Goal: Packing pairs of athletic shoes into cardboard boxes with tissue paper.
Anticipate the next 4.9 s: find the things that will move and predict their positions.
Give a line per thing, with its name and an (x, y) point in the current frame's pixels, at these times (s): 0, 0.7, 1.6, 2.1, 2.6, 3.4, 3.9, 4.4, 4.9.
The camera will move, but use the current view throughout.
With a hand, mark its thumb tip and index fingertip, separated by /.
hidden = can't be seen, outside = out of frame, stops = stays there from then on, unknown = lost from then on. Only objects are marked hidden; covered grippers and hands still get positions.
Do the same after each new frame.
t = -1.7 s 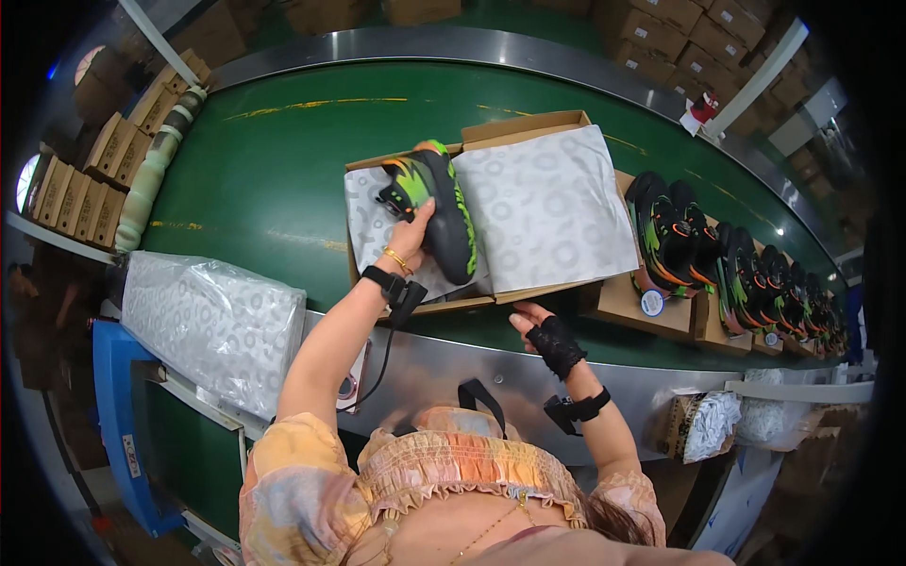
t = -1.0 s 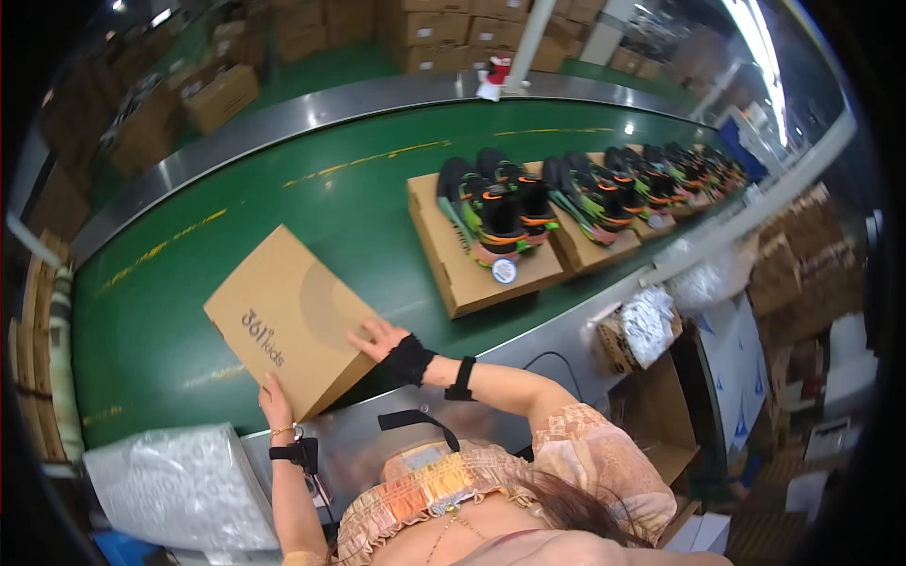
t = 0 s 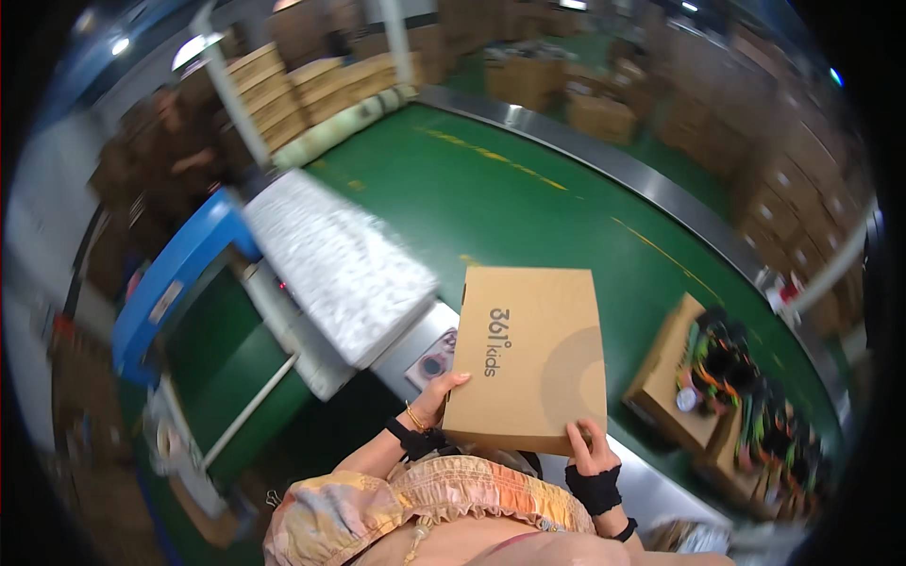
brown 361° kids shoebox: (527, 357) (221, 374) (221, 374) hidden hidden hidden hidden hidden hidden
black and green sneaker: (704, 361) (704, 361) (704, 361) (704, 361) (704, 361) (704, 361) (704, 361) (704, 361) (666, 324)
black and green sneaker: (732, 359) (732, 359) (732, 359) (732, 359) (732, 359) (732, 359) (732, 359) (732, 359) (701, 327)
pink smartphone: (436, 361) (436, 361) (436, 361) (436, 361) (436, 361) (436, 361) (444, 356) (418, 339) (419, 340)
left hand: (464, 374)/(480, 373) (272, 376)/(292, 379) (455, 419)/(446, 432) (446, 415)/(445, 427) (447, 412)/(446, 425) (446, 410)/(442, 419) (450, 378)/(433, 355) (432, 375)/(425, 360) unknown
right hand: (582, 445)/(573, 425) (521, 444)/(521, 425) (531, 432)/(530, 417) (750, 341)/(755, 321) (587, 395)/(593, 381) (559, 417)/(561, 413) (561, 416)/(562, 410) (689, 342)/(690, 348) (697, 330)/(701, 331)

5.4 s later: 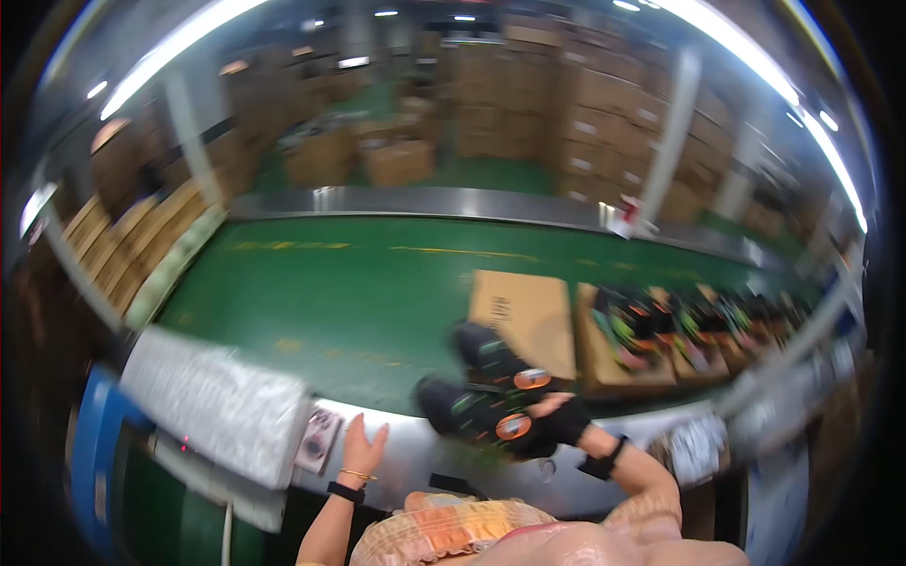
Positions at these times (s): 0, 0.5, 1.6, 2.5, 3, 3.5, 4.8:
brown 361° kids shoebox: (524, 323) (522, 323) (508, 336) (497, 344) (497, 344) (488, 339) (463, 381)
black and green sneaker: (474, 415) (458, 476) stops
black and green sneaker: (503, 364) (473, 434) (460, 434) stops
small white desiccant packet: hidden hidden hidden hidden (472, 307) (443, 384) hidden
left hand: (389, 433)/(365, 418) (479, 422)/(471, 423) (432, 402)/(418, 398) (353, 467)/(339, 463) (340, 469)/(332, 467) (282, 406)/(268, 405) (372, 310)/(379, 309)
right hand: (528, 424)/(531, 419) (503, 397)/(503, 377) (697, 316)/(710, 307) (672, 273)/(665, 268) (461, 322)/(463, 301) (469, 403)/(453, 394) (403, 399)/(401, 368)

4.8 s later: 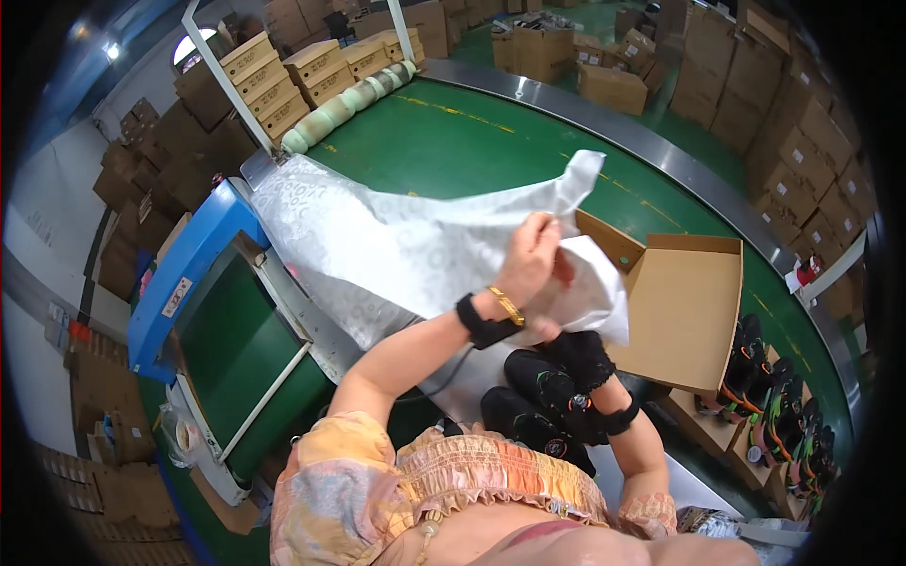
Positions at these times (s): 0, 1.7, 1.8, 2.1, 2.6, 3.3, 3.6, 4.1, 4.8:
brown 361° kids shoebox: (658, 304) (658, 304) (658, 304) (658, 304) (658, 304) (658, 304) (658, 304) (658, 304) (590, 258)
black and green sneaker: (531, 429) (538, 430) (539, 434) (534, 406) (557, 270) hidden hidden hidden hidden
black and green sneaker: (552, 389) (552, 389) (552, 389) (552, 389) (552, 389) (562, 387) (563, 383) (549, 267) (570, 268)
patterned white tissue sheet: (474, 255) (634, 280) (641, 284) (636, 278) (653, 257) (635, 269) (629, 234) stops
left hand: (558, 227)/(564, 229) (498, 273)/(500, 272) (498, 273)/(500, 272) (505, 280)/(505, 279) (509, 250)/(503, 250) (547, 305)/(550, 286) (532, 353)/(559, 323) (529, 279)/(531, 249) (555, 246)/(555, 264)
right hand: (540, 333)/(552, 299) (580, 473)/(583, 467) (563, 482)/(565, 478) (559, 453)/(566, 455) (552, 283)/(557, 284) (597, 400)/(622, 387) (554, 381)/(589, 355) (561, 318)/(571, 290) (583, 330)/(599, 324)

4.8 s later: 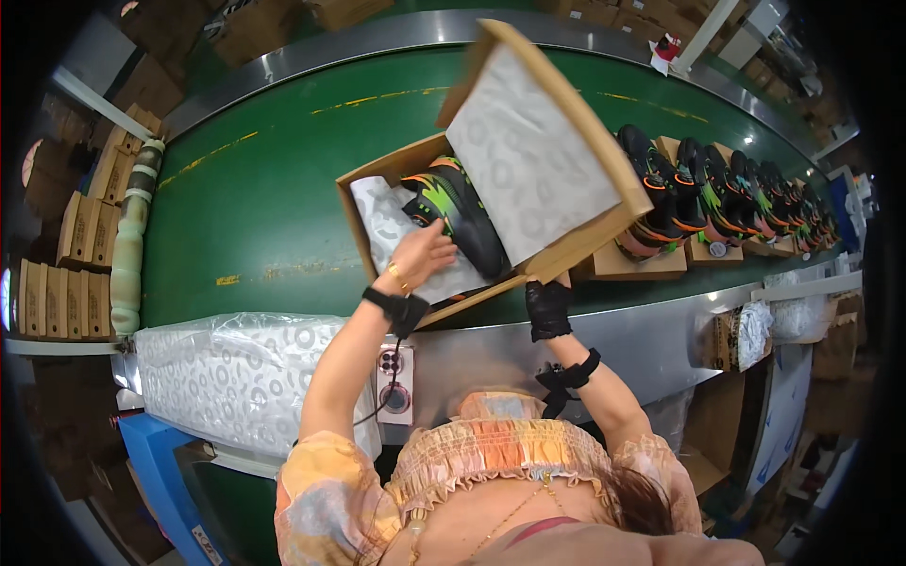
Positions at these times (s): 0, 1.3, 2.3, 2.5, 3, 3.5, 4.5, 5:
brown 361° kids shoebox: (488, 212) (291, 302) outside outside hidden hidden hidden hidden
brown 361° kids shoebox: (637, 259) (637, 259) (637, 259) (637, 259) (635, 210) (637, 215) (584, 216) (584, 216)
black and green sneaker: (644, 198) (644, 198) (591, 333) (555, 395) (570, 393) stops
black and green sneaker: (677, 191) (677, 191) (620, 272) (567, 340) (583, 341) stops
small white desiccant packet: hidden hidden hidden hidden hidden hidden (767, 300) (462, 218)
left hand: (436, 221)/(445, 232) (248, 382)/(256, 355) (414, 320)/(412, 301) (543, 258)/(528, 249) (591, 248)/(575, 224) (509, 246)/(489, 242) (389, 365)/(392, 365) (356, 367)/(351, 363)
right hand: (529, 278)/(539, 261) (607, 237)/(620, 217) (643, 364)/(649, 327) (602, 403)/(607, 378) (649, 294)/(657, 267) (688, 272)/(695, 248) (773, 307)/(772, 302) (560, 299)/(549, 272)

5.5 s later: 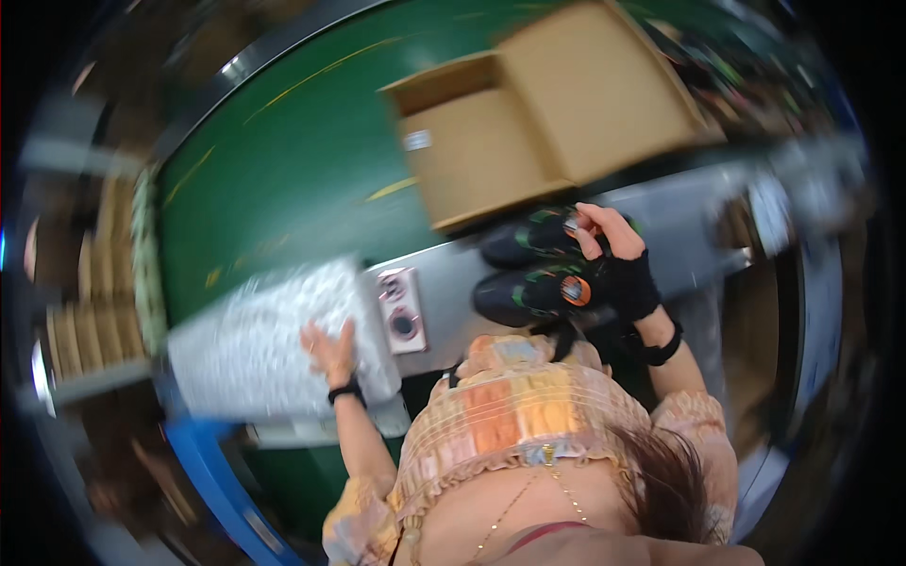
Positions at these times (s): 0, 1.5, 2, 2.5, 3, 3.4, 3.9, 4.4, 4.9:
brown 361° kids shoebox: (531, 120) (534, 102) (518, 120) (518, 120) (512, 118) (507, 115) (522, 170) stops
patterned white tissue sheet: hidden hidden hidden hidden hidden hidden (358, 237) (478, 83) (534, 79)
blue chair with wooden seat: hidden (516, 460) (545, 481) hidden hidden hidden hidden hidden hidden
left hand: (351, 325)/(310, 327) (463, 131)/(456, 105) (369, 211)/(356, 194) (362, 306)/(337, 303) (357, 317)/(337, 311) (347, 314)/(343, 311) (272, 214)/(281, 202) (440, 166)/(406, 148) (356, 200)/(359, 204)
right hand: (581, 235)/(582, 209) (474, 474)/(457, 474) (551, 439)/(547, 444) (588, 311)/(591, 299) (506, 208)/(502, 199) (499, 207)/(494, 203) (484, 282)/(428, 223) (640, 41)/(658, 37) (689, 97)/(704, 89)

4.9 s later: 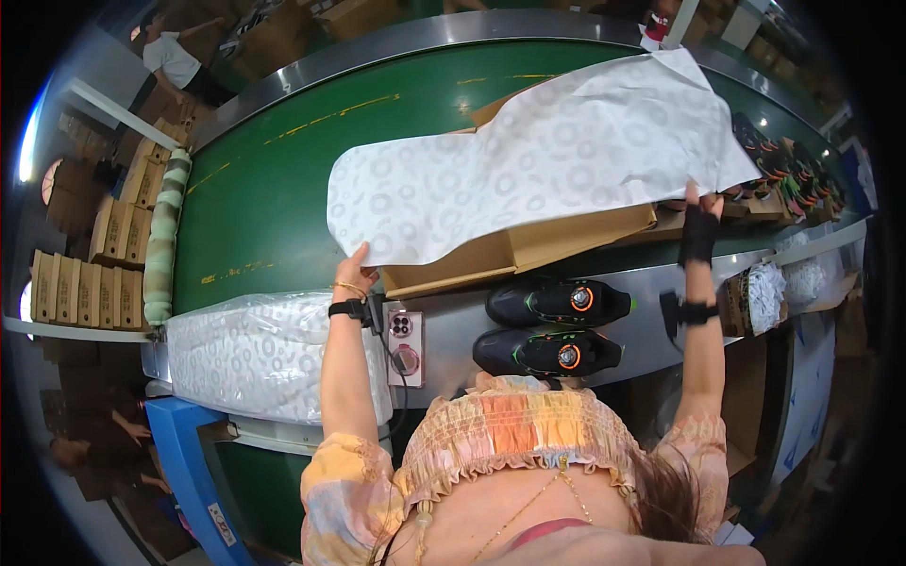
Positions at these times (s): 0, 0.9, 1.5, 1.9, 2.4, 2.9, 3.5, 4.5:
brown 361° kids shoebox: (517, 243) (517, 243) (517, 243) (517, 243) (517, 243) (447, 205) (355, 227) (521, 534)
black and green sneaker: (546, 354) (437, 210) hidden hidden hidden hidden hidden hidden
black and green sneaker: (558, 303) (558, 303) (551, 302) (519, 312) (416, 201) hidden hidden hidden
patterned white tissue sheet: (538, 163) (535, 165) (502, 179) (459, 183) (459, 183) hidden hidden hidden
left hand: (365, 244)/(368, 247) (362, 259)/(355, 243) (457, 258)/(449, 246) (482, 344)/(476, 279) (405, 199)/(417, 206) (355, 219)/(372, 223) (297, 280)/(319, 265) (605, 449)/(692, 435)
right hand: (688, 189)/(707, 180) (442, 230)/(455, 224) (588, 305)/(614, 285) (520, 323)/(519, 277) (484, 310)/(490, 292) (516, 257)/(496, 240) (503, 216)/(491, 187) (584, 194)/(579, 186)

